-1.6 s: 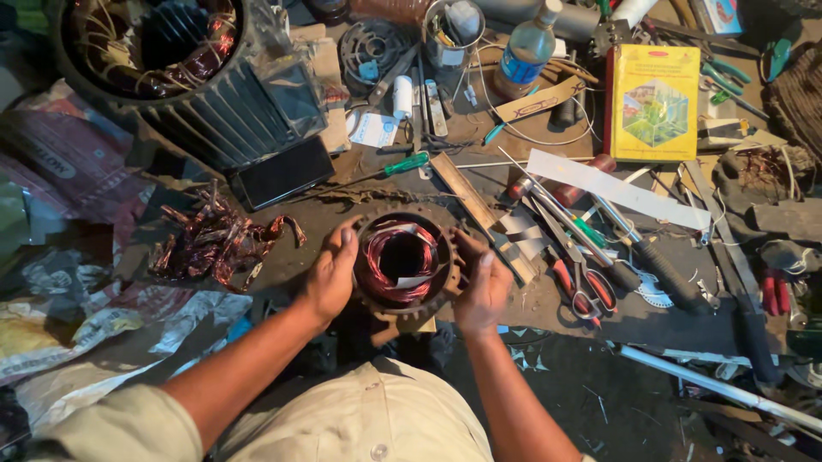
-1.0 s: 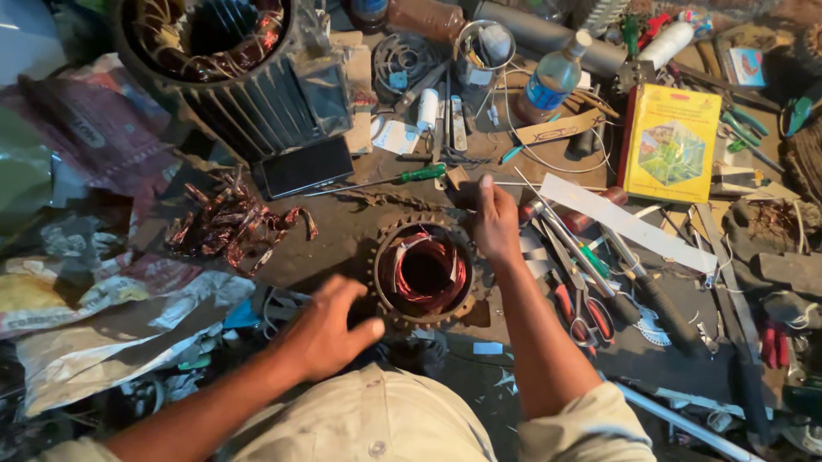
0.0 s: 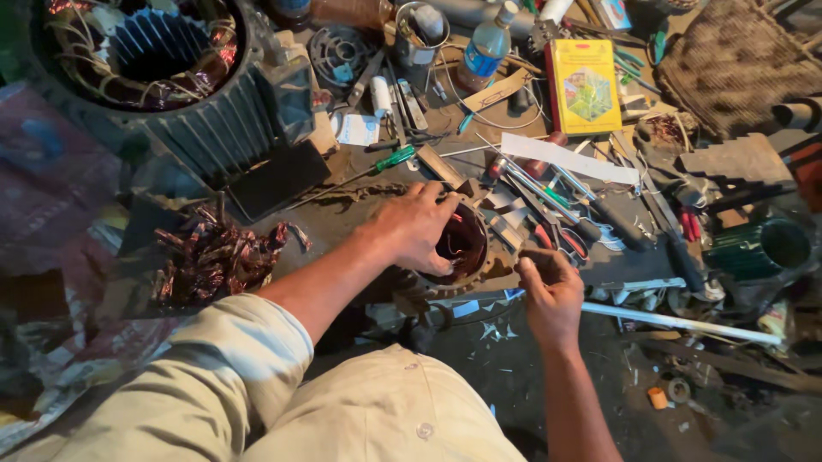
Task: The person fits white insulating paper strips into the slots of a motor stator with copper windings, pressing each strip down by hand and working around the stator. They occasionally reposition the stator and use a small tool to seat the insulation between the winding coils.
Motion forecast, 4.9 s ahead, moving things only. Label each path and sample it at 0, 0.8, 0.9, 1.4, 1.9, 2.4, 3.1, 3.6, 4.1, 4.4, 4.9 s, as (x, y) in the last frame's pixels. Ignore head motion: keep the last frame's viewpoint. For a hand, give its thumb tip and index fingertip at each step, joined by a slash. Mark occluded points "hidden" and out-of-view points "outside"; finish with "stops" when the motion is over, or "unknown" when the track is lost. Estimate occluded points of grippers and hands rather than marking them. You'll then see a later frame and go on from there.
small motor stator with copper windings: (446, 244) (449, 248) (449, 248) (450, 252) (451, 255) (458, 249) (456, 253) (448, 254) (441, 242) (437, 240) (428, 242)
left hand: (441, 271)/(452, 193) (452, 268)/(455, 198) (449, 269)/(456, 196) (455, 274)/(465, 194) (465, 215)/(475, 215) (467, 215)/(471, 210) (468, 215)/(473, 209) (455, 210)/(466, 204) (445, 280)/(444, 257) (437, 273)/(436, 262) (430, 265)/(424, 262)
right hand: (525, 261)/(521, 257) (473, 226)/(497, 238) (470, 226)/(500, 241) (476, 241)/(494, 252) (479, 234)/(495, 254) (475, 232)/(483, 235) (485, 242)/(500, 252) (493, 249)/(503, 261) (497, 282)/(498, 278) (497, 278)/(495, 271) (491, 294)/(486, 276)

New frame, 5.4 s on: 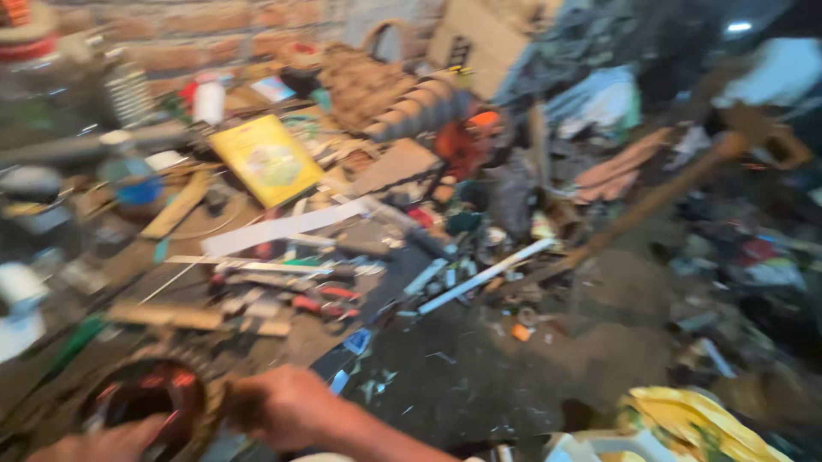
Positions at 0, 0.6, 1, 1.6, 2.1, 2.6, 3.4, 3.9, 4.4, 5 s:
small motor stator with copper windings: (144, 408) (147, 402) (160, 408) (159, 412) (162, 412) (170, 411) (165, 411) (166, 415) (169, 410) (159, 403)
left hand: (150, 434)/(162, 409) (167, 447)/(173, 404) (107, 396)/(111, 375) (158, 369)/(159, 355) (156, 384)/(160, 378) (159, 377)/(163, 368) (152, 387)/(162, 339) (158, 391)/(174, 364) (163, 385)/(175, 358) (146, 449)/(135, 423)
right hand: (254, 428)/(232, 409) (262, 413)/(244, 410) (247, 395)/(245, 385) (178, 389)/(193, 365) (182, 384)/(191, 362) (185, 384)/(192, 358) (207, 368)/(212, 357) (206, 339)/(202, 340) (209, 339)/(206, 340) (224, 380)/(198, 373)

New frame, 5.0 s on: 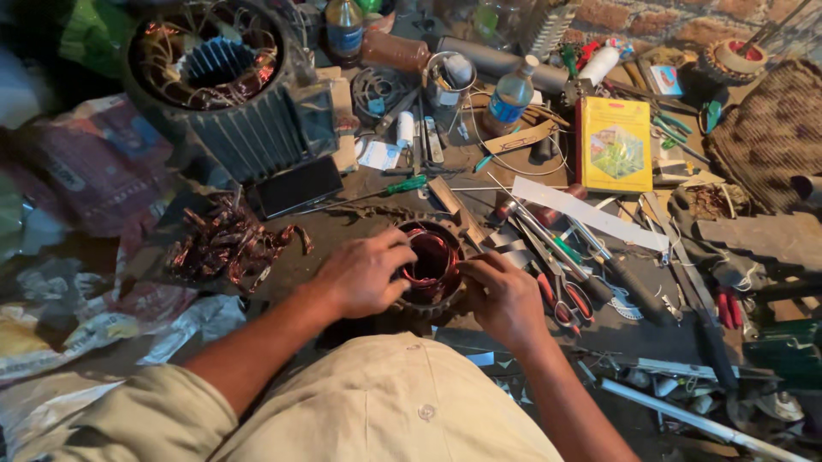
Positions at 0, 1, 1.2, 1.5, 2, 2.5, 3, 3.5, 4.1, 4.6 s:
left hand: (403, 282)/(409, 261) (384, 250)/(393, 236) (376, 240)/(378, 230) (404, 237)/(405, 229) (451, 239)/(449, 232) (441, 236)/(448, 233) (402, 223)/(415, 205) (414, 229)/(421, 214) (391, 266)/(401, 249) (386, 276)/(411, 269)
right hand: (468, 285)/(460, 265) (466, 283)/(456, 268) (475, 289)/(471, 278) (469, 269)/(474, 269) (449, 253)/(465, 254) (459, 258)/(472, 254) (459, 238)/(461, 231) (467, 226)/(472, 230) (479, 276)/(475, 268) (444, 263)/(446, 260)

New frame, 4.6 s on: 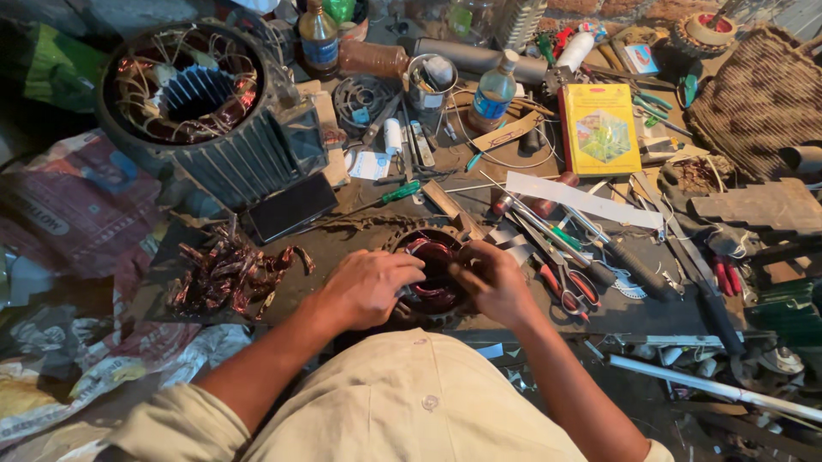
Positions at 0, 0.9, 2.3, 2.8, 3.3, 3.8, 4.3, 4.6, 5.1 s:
left hand: (394, 288)/(418, 279) (397, 286)/(409, 283) (423, 287)/(423, 284) (437, 306)/(424, 291) (444, 301)/(431, 294) (445, 303)/(428, 297) (451, 301)/(429, 297) (450, 276)/(440, 270) (432, 254)/(443, 249)
right hand: (450, 269)/(452, 265) (450, 298)/(457, 284) (461, 293)/(452, 275) (496, 287)/(487, 267) (482, 262)/(482, 259) (466, 228)/(484, 205) (456, 268)/(472, 244) (455, 268)/(472, 244) (451, 265)/(458, 266)

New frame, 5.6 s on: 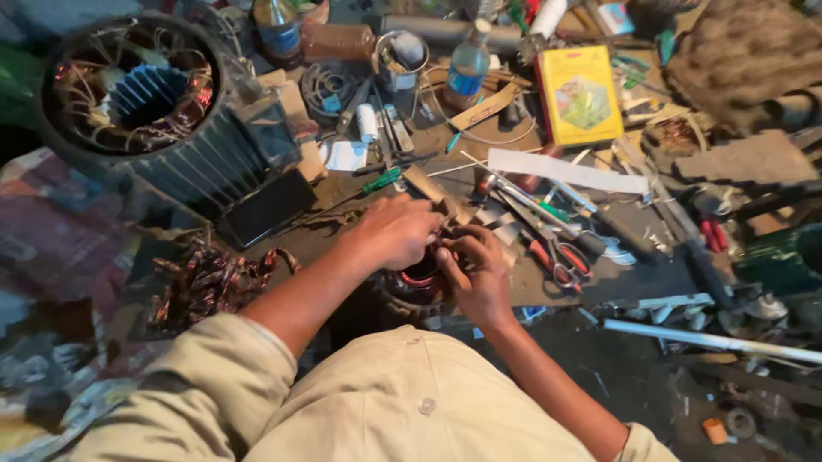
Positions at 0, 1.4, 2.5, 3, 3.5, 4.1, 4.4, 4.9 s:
small red-headed mallet with steel shaft: (542, 214) (542, 214) (542, 214) (535, 201) (535, 170) (483, 227) stops
left hand: (428, 239)/(435, 228) (407, 221)/(408, 216) (383, 299)/(376, 275) (420, 317)/(409, 293) (443, 307)/(412, 272) (454, 305)/(383, 258) stops
right hand: (443, 253)/(447, 248) (483, 300)/(475, 283) (539, 238)/(553, 228) (543, 213)/(548, 193) (548, 199)/(534, 170) (559, 208)/(493, 220) (554, 200)/(490, 217) (541, 204)/(486, 206)

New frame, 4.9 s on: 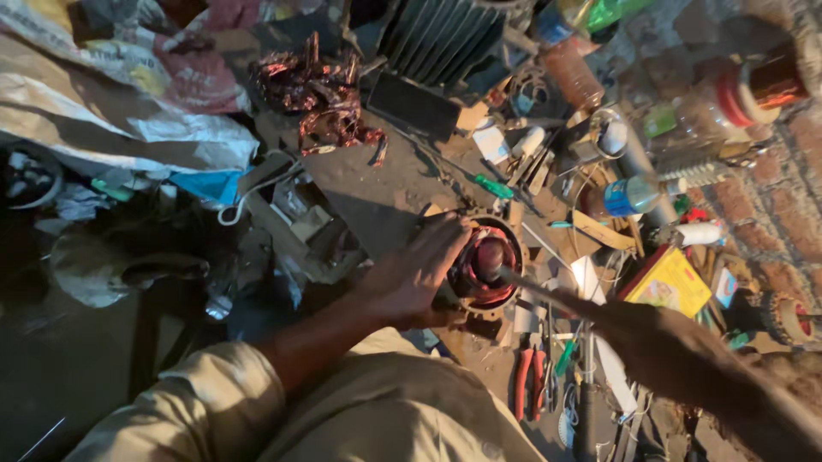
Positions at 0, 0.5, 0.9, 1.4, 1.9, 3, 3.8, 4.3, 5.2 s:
small red-headed mallet with steel shaft: (559, 299) (596, 288) (606, 290) (526, 326) (512, 327) (567, 337) (550, 350) (568, 361) (568, 361)
left hand: (462, 322)/(464, 228) (457, 323)/(460, 228) (455, 321)/(458, 228) (447, 316)/(459, 221) (446, 311)/(460, 221) (452, 280)/(455, 271) (474, 244)/(484, 214) (467, 239)/(484, 213) (464, 227)/(481, 210)
right hand: (610, 333)/(572, 289) (617, 347)/(606, 291) (597, 349)/(592, 315) (524, 377)/(529, 328) (507, 369)/(508, 327) (561, 404)/(571, 338) (538, 348)/(562, 330) (578, 182)/(638, 158) (495, 285)/(487, 291)

